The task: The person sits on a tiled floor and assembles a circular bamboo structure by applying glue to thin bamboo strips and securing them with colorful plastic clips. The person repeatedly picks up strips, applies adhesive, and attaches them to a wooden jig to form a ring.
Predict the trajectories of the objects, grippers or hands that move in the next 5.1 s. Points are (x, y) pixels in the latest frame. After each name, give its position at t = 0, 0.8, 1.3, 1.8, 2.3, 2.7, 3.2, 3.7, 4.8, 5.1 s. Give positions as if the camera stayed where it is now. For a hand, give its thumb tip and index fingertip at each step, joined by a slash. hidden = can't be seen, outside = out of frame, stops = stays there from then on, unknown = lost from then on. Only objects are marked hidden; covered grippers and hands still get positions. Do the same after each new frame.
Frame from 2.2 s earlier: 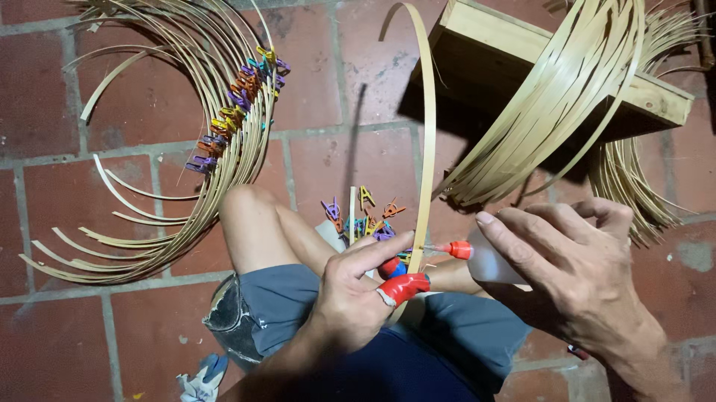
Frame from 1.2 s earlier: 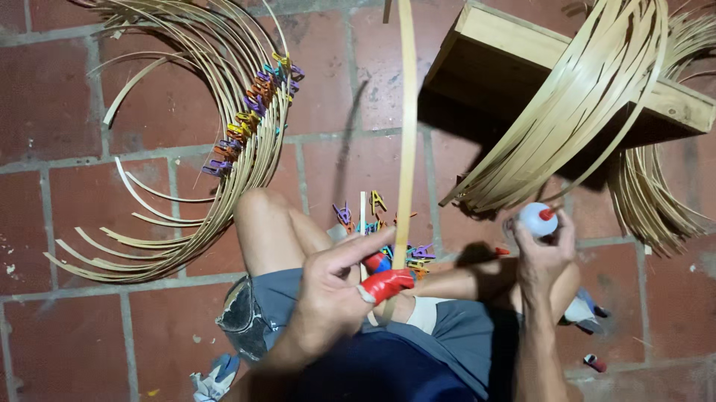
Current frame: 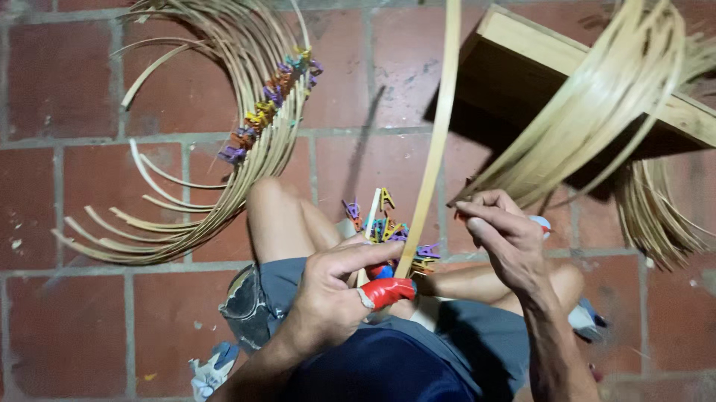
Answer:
curved bamboo strip pair: (439, 140) (462, 145) (397, 128) (311, 113) (423, 110) (497, 141) (469, 146) (32, 37) hidden hidden
orange plastic clip: (461, 212) (434, 277) (411, 235) (345, 244) (378, 265) (413, 289) (399, 296) (101, 89) hidden hidden
purple plastic clip: hidden hidden hidden hidden hidden (428, 248) (329, 259) outside (232, 181) (232, 181)
left hand: (401, 292)/(402, 247) (415, 305)/(417, 259) (361, 266)/(364, 222) (314, 276)/(307, 227) (338, 283)/(338, 249) (365, 302)/(376, 279) (349, 292)/(357, 274) (58, 144)/(31, 136) (476, 184)/(471, 163) (503, 177)/(506, 174)
right hand: (470, 227)/(461, 209) (452, 296)/(453, 277) (430, 205)/(424, 191) (390, 178)/(391, 170) (395, 188)/(397, 184) (485, 251)/(454, 201) (406, 242)/(347, 181) (477, 231)/(475, 220) (498, 233)/(496, 226) (500, 246)/(496, 240)

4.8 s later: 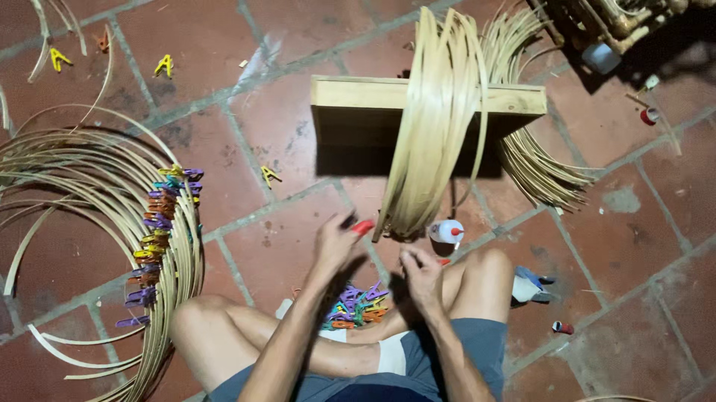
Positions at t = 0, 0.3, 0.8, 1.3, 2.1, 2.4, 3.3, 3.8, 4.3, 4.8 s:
curved bamboo strip: hidden (387, 117) (375, 122) (371, 131) (348, 128) (319, 153) (323, 166) (336, 164) (228, 204) (219, 214)
curved bamboo strip: hidden hidden (456, 125) (439, 113) (369, 133) (335, 162) (304, 288) (229, 280) hidden hidden
left hand: (364, 222)/(354, 205) (386, 206)/(388, 201) (383, 202)/(380, 198) (386, 207)/(384, 204) (378, 232)/(383, 226) (312, 219)/(324, 214) outside outside (227, 361)/(215, 322) (230, 367)/(217, 329)
right hand: (404, 255)/(402, 248) (412, 264)/(409, 260) (401, 219)/(397, 212) (419, 179)/(419, 180) (376, 210)/(370, 206) (360, 255)/(358, 253) (348, 267)/(345, 267) (328, 198)/(327, 199) (229, 219)/(226, 222) (214, 239)/(213, 242)

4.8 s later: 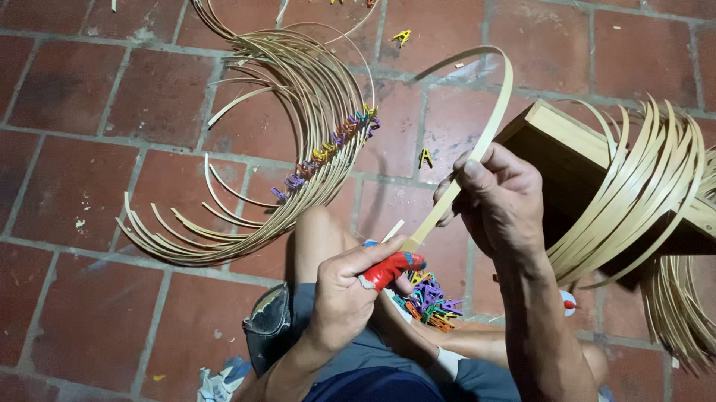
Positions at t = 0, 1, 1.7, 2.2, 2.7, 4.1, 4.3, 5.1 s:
white glue bottle with red nozzle: (566, 303) (566, 303) (559, 309) (555, 313) (572, 336) (513, 320) (508, 315) (506, 312)
curved bamboo strip: (481, 151) (457, 175) (418, 216) (407, 210) (429, 205) (447, 213) stops
left hand: (391, 274)/(403, 238) (414, 297)/(424, 251) (411, 312)/(416, 277) (398, 306)/(409, 273) (421, 320)/(424, 285) (434, 327)/(437, 290) (431, 323)/(436, 289) (432, 321)/(434, 290)
right hand: (469, 167)/(456, 169) (441, 262)/(436, 213) (526, 280)/(529, 267) (533, 296)/(569, 308) (557, 336)/(603, 336) (529, 359)/(506, 274) (504, 345)/(498, 277) (514, 360)/(495, 270)

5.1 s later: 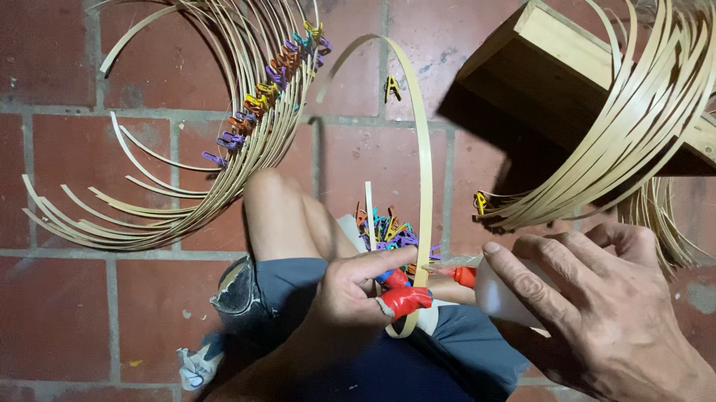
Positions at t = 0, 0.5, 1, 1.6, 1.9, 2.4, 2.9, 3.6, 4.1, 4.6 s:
white glue bottle with red nozzle: (503, 290) (496, 184) (463, 172) stops
curved bamboo strip: (425, 162) (412, 154) (376, 153) (433, 176) (464, 181) (478, 184) (492, 190) (503, 191) (535, 211) (558, 203)
yellow plastic clip: hidden hidden hidden (435, 247) (456, 323) (457, 334) (455, 334) (466, 343) (460, 361) (448, 370)
purple plastic clip: hidden hidden hidden hidden hidden hidden hidden hidden (594, 396) (386, 343)
left hand: (415, 301)/(417, 257) (405, 298)/(405, 253) (362, 294)/(371, 255) (403, 329)/(406, 287) (419, 349)/(426, 307) (421, 359)/(429, 314) (422, 356)/(434, 315) (425, 361)/(434, 317) (420, 369)/(424, 343) (400, 362)/(399, 349)
right hand: (509, 336)/(492, 242) (476, 199)/(508, 164) (451, 212)/(454, 202) (452, 260)/(453, 253) (482, 335)/(477, 304) (483, 356)/(475, 320) (477, 347)/(471, 317) (430, 246)/(441, 253) (604, 387)/(591, 318) (406, 347)/(378, 252)

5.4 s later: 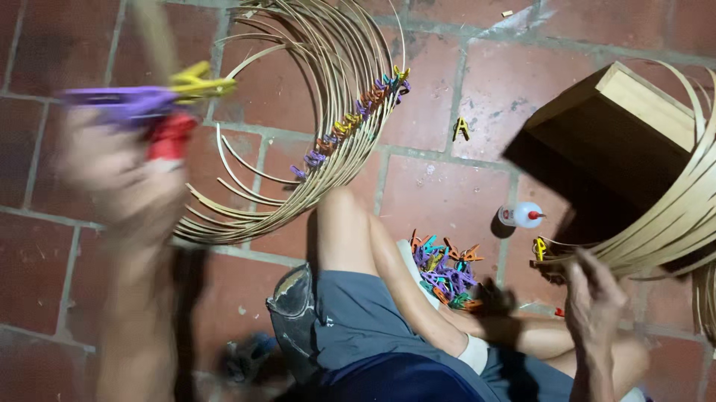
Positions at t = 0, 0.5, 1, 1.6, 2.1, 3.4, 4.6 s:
purple plastic clip: (121, 104) (283, 184) (322, 173) stops
curved bamboo strip: hidden hidden hidden outside outside (451, 71) (577, 94)
curved bamboo strip: hidden hidden hidden hidden (709, 100) (433, 151) (441, 191)
left hand: (212, 115)/(214, 116) (273, 198)/(277, 188) (316, 214)/(313, 195) (649, 163)/(639, 160) (681, 152)/(687, 151) outside (468, 251)/(484, 218)
right hand: (574, 263)/(579, 246) (582, 296)/(578, 287) (618, 210)/(634, 223) (653, 273)/(666, 277) (631, 317)/(629, 321) (516, 263)/(521, 255) (551, 159)/(528, 155)

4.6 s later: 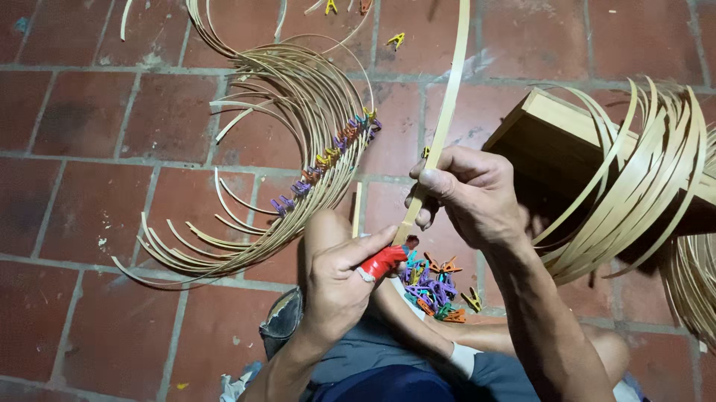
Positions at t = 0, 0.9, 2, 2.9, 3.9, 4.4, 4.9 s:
white glue bottle with red nozzle: (490, 231) (490, 231) (490, 231) (535, 303) (537, 303) (504, 243) (463, 230)
curved bamboo strip: (443, 128) (444, 171) (425, 177) (461, 182) (464, 182) (453, 181) (437, 191)
curved bamboo strip: (358, 207) (426, 226) (439, 234) (422, 230) (423, 232) (428, 234) hidden
left hand: (387, 258)/(397, 229) (431, 289)/(429, 240) (430, 297)/(431, 255) (459, 303)/(454, 263) (456, 310)/(460, 264) (448, 305)/(447, 269) (429, 296)/(435, 263)
right hand: (430, 176)/(418, 174) (442, 266)/(431, 207) (467, 239)/(502, 229) (518, 324)/(528, 261) (536, 316)/(523, 258) (490, 255)/(512, 226) (468, 276)/(476, 270)

